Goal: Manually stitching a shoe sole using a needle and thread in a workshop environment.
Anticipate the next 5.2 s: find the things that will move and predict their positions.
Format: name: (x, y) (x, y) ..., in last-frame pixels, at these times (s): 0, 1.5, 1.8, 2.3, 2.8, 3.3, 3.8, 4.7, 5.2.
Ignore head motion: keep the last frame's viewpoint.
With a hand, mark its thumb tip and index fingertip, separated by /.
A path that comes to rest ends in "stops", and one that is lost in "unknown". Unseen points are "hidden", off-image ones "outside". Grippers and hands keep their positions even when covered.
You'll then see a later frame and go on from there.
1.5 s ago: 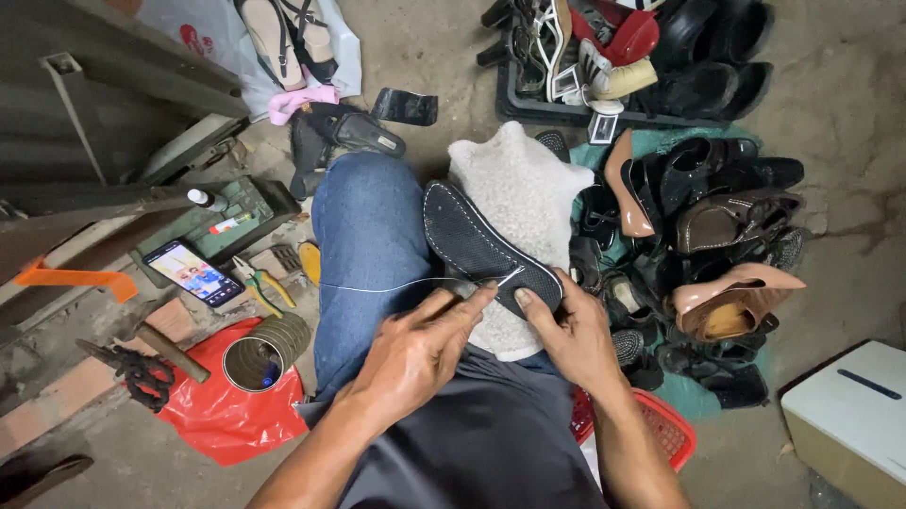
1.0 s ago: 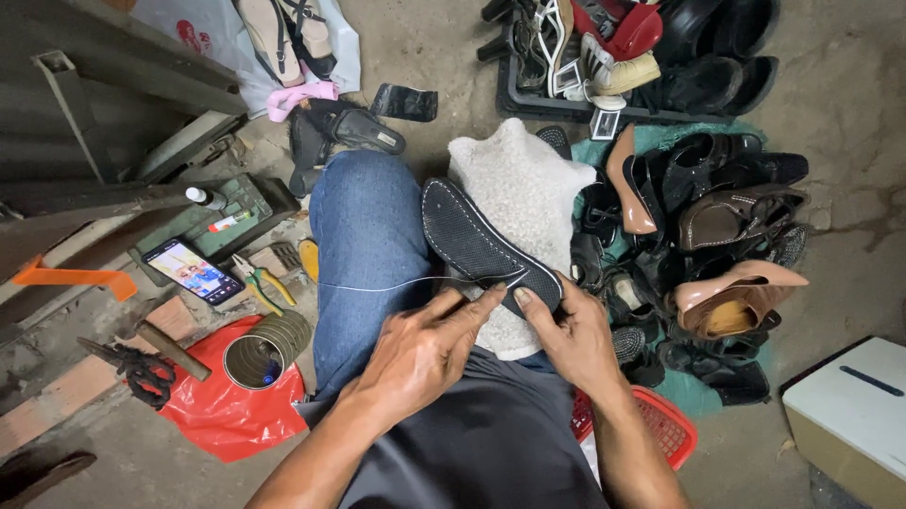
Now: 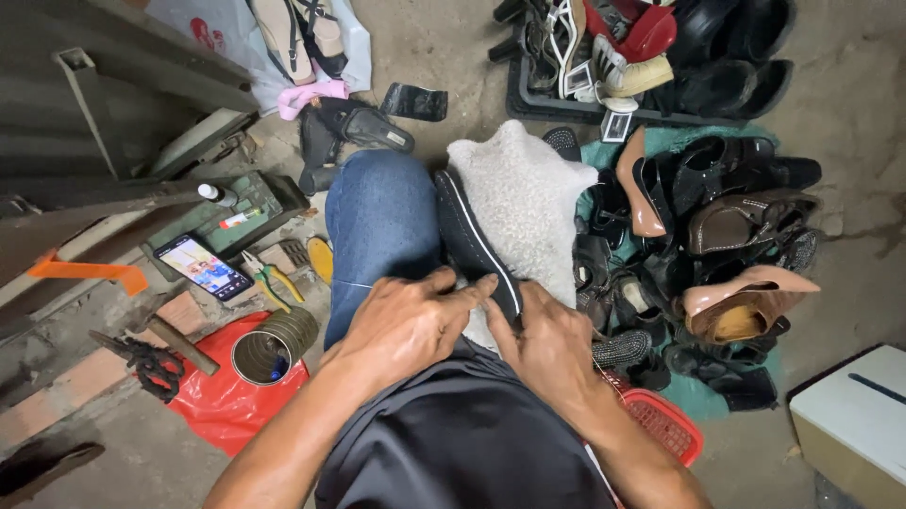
black shoe sole with white stitching: (474, 243) (453, 256) (461, 255) (461, 255) (475, 245) (486, 242) stops
stitching awl needle: hidden (446, 294) (367, 305) (426, 300) (455, 294) (442, 335) (238, 339) (502, 326) (504, 328)
white thread: (354, 284) (487, 296) (424, 289) (439, 283) (464, 285) (483, 279) (403, 270) (395, 280) (389, 283)
left hand: (463, 304)/(483, 299) (459, 313)/(423, 304) (409, 316)/(351, 321) (437, 305)/(434, 283) (476, 301)/(454, 329) (473, 348)/(477, 339) (242, 356)/(244, 354) (491, 299)/(507, 291) (481, 304)/(506, 280)
right hand: (484, 301)/(507, 308) (522, 317)/(518, 257) (516, 321)/(510, 306) (492, 352)/(500, 331) (492, 316)/(523, 306) (511, 306)/(538, 306) (522, 304)/(537, 296) (592, 265)/(598, 264) (547, 275)/(531, 248)

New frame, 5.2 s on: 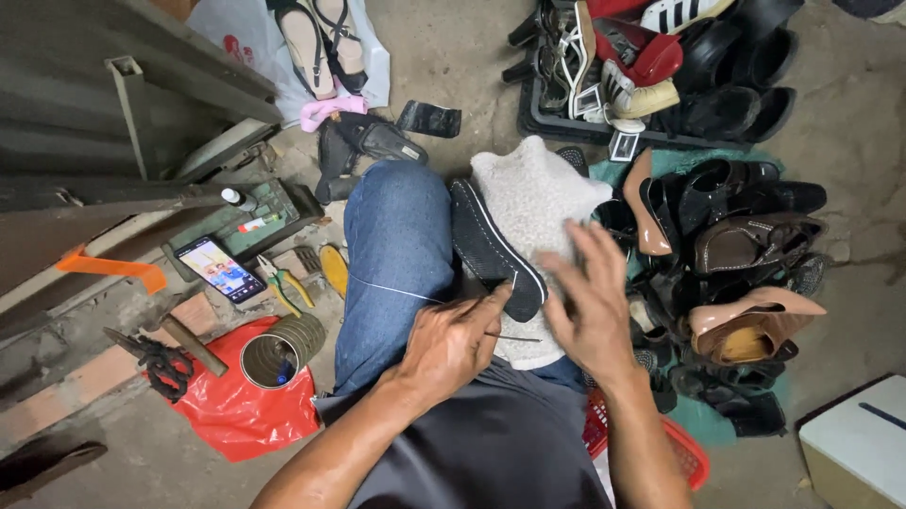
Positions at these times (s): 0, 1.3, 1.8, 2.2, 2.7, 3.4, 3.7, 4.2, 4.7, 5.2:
black shoe sole with white stitching: (494, 252) (493, 254) (496, 256) (493, 256) (495, 256) (515, 268) (520, 260) (512, 258) stops
stitching awl needle: (510, 336) (505, 329) (504, 329) (504, 330) (507, 316) (512, 291) (541, 299) stops
white thread: (399, 291) (396, 277) (394, 285) (396, 278) (434, 285) stops
left hand: (488, 313)/(512, 290) (483, 319)/(498, 285) (485, 321)/(503, 288) (485, 319)/(505, 292) (489, 322)/(511, 297) (486, 334)/(504, 296) (501, 335)/(532, 303) (497, 328)/(534, 295) stops
right hand: (551, 286)/(535, 259) (545, 307)/(569, 334) (604, 300)/(587, 318) (597, 269)/(587, 286) (526, 307)/(536, 313) (548, 316)/(551, 295) (555, 311)/(551, 294) (549, 308)/(546, 295) stops

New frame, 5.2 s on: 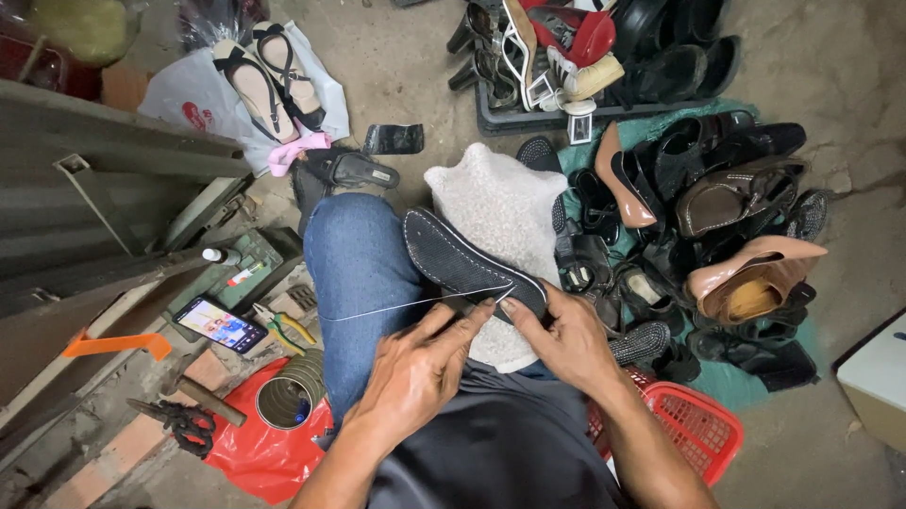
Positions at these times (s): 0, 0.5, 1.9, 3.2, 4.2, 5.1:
black shoe sole with white stitching: (470, 266) (453, 261) (424, 278) (431, 272) (442, 262) (451, 258)
stitching awl needle: (495, 298) (453, 305) (426, 313) (409, 320) (429, 299) (120, 411)
white thread: (418, 303) (418, 303) (462, 302) (415, 303) (397, 301) (329, 324)
left hand: (459, 342)/(489, 304) (417, 341)/(446, 306) (426, 320)/(420, 323) (423, 324)/(419, 295) (433, 290)/(440, 288) (140, 382)/(148, 416)
right hand: (514, 310)/(511, 301) (471, 312)/(487, 307) (480, 314)/(471, 303) (456, 355)/(455, 290) (464, 329)/(478, 305) (491, 313)/(497, 300)

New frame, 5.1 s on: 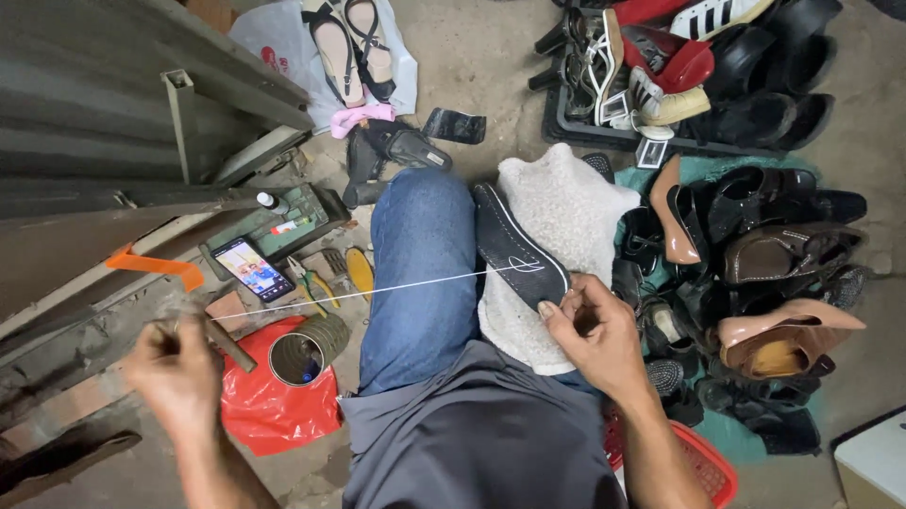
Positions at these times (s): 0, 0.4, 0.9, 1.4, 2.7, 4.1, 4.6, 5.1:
black shoe sole with white stitching: (517, 250) (516, 248) (512, 251) (513, 250) (519, 246) (515, 244) (502, 269) (490, 345)
stitching awl needle: (167, 334) (505, 301) (534, 336) (536, 338) (514, 281) hidden (491, 305) (478, 360)
white thread: (368, 291) (443, 274) (427, 286) (402, 287) stops
left hand: (189, 310)/(192, 344) (494, 297)/(489, 253) (515, 311)/(538, 289) (512, 313)/(538, 285) (494, 300)/(507, 280) (500, 306)/(528, 298) (465, 331)/(479, 306) (456, 379)/(462, 369)
right hand: (547, 313)/(556, 301) (544, 304)/(560, 297) (631, 280)/(632, 293) (565, 294)/(556, 278) (553, 300)/(575, 322) (528, 304)/(551, 331) (498, 334)/(528, 338) (570, 357)/(573, 324)

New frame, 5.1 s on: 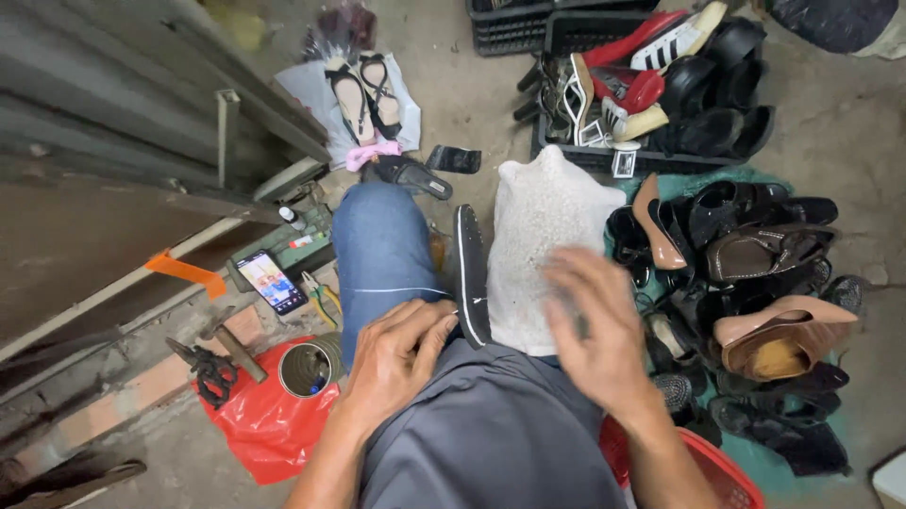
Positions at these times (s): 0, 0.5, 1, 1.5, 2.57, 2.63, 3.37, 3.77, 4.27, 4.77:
black shoe sole with white stitching: (471, 276) (474, 301) (490, 302) (488, 258) (475, 207) (477, 213) (466, 167) (466, 167) (489, 188) (498, 185)
stitching awl needle: (467, 307) (469, 326) (482, 324) (475, 278) (447, 243) (449, 248) (413, 231) (429, 228) (485, 226) (487, 208)
white thread: (396, 290) (396, 290) (506, 295) (494, 267) hidden hidden (448, 226) (461, 226) (478, 215) (494, 211)
left hand: (448, 322)/(454, 315) (456, 339)/(460, 328) (469, 337)/(475, 327) (463, 292)/(468, 283) (449, 250)/(441, 254) (444, 257)/(433, 263) (422, 237)/(411, 256) (448, 227)/(450, 217) (495, 225)/(479, 243) (495, 211)/(493, 207)
right hand: (546, 304)/(545, 274) (535, 376)/(523, 376) (521, 337)/(510, 311) (509, 293)/(500, 274) (504, 250)/(488, 215) (505, 249)/(492, 214) (585, 220)/(587, 241) (487, 212)/(496, 173) (506, 219)/(521, 233) (516, 212)/(530, 231)

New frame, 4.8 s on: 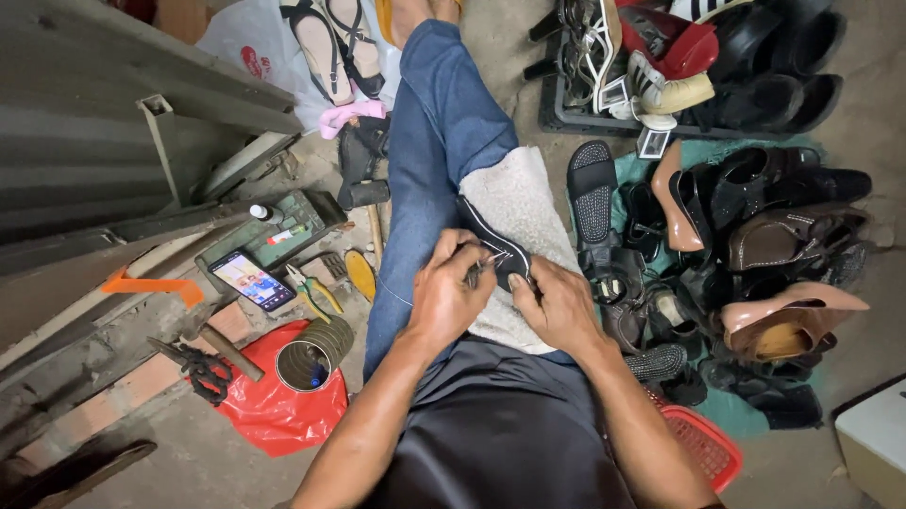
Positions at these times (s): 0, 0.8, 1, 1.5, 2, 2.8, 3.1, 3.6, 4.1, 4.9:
black shoe sole with white stitching: (494, 243) (480, 249) (479, 241) (479, 246) (490, 243) (506, 239) (504, 240) (502, 240) (486, 250) (480, 255)
stitching awl needle: (481, 264) (461, 279) (456, 283) (487, 314) (514, 305) (535, 260) (536, 262) (528, 270) (509, 274) (478, 280)
white thread: (488, 262) (432, 273) (463, 261) (545, 277) (464, 259) (464, 259) (464, 259) (464, 259) (479, 263) (503, 269)
left hand: (490, 269)/(488, 264) (384, 291)/(375, 273) (460, 294)/(464, 272) (474, 304)/(488, 275) (500, 291)/(502, 297) (512, 292)/(530, 273) (512, 290)/(536, 273) (492, 305)/(529, 278) (475, 297)/(503, 288) (472, 285)/(469, 290)
right hand: (513, 273)/(526, 287) (490, 284)/(516, 290) (508, 289)/(525, 290) (636, 257)/(620, 265) (508, 294)/(536, 307) (544, 286)/(544, 270) (541, 286)/(542, 270) (530, 285)/(541, 291) (498, 292)/(519, 306) (510, 286)/(503, 276)

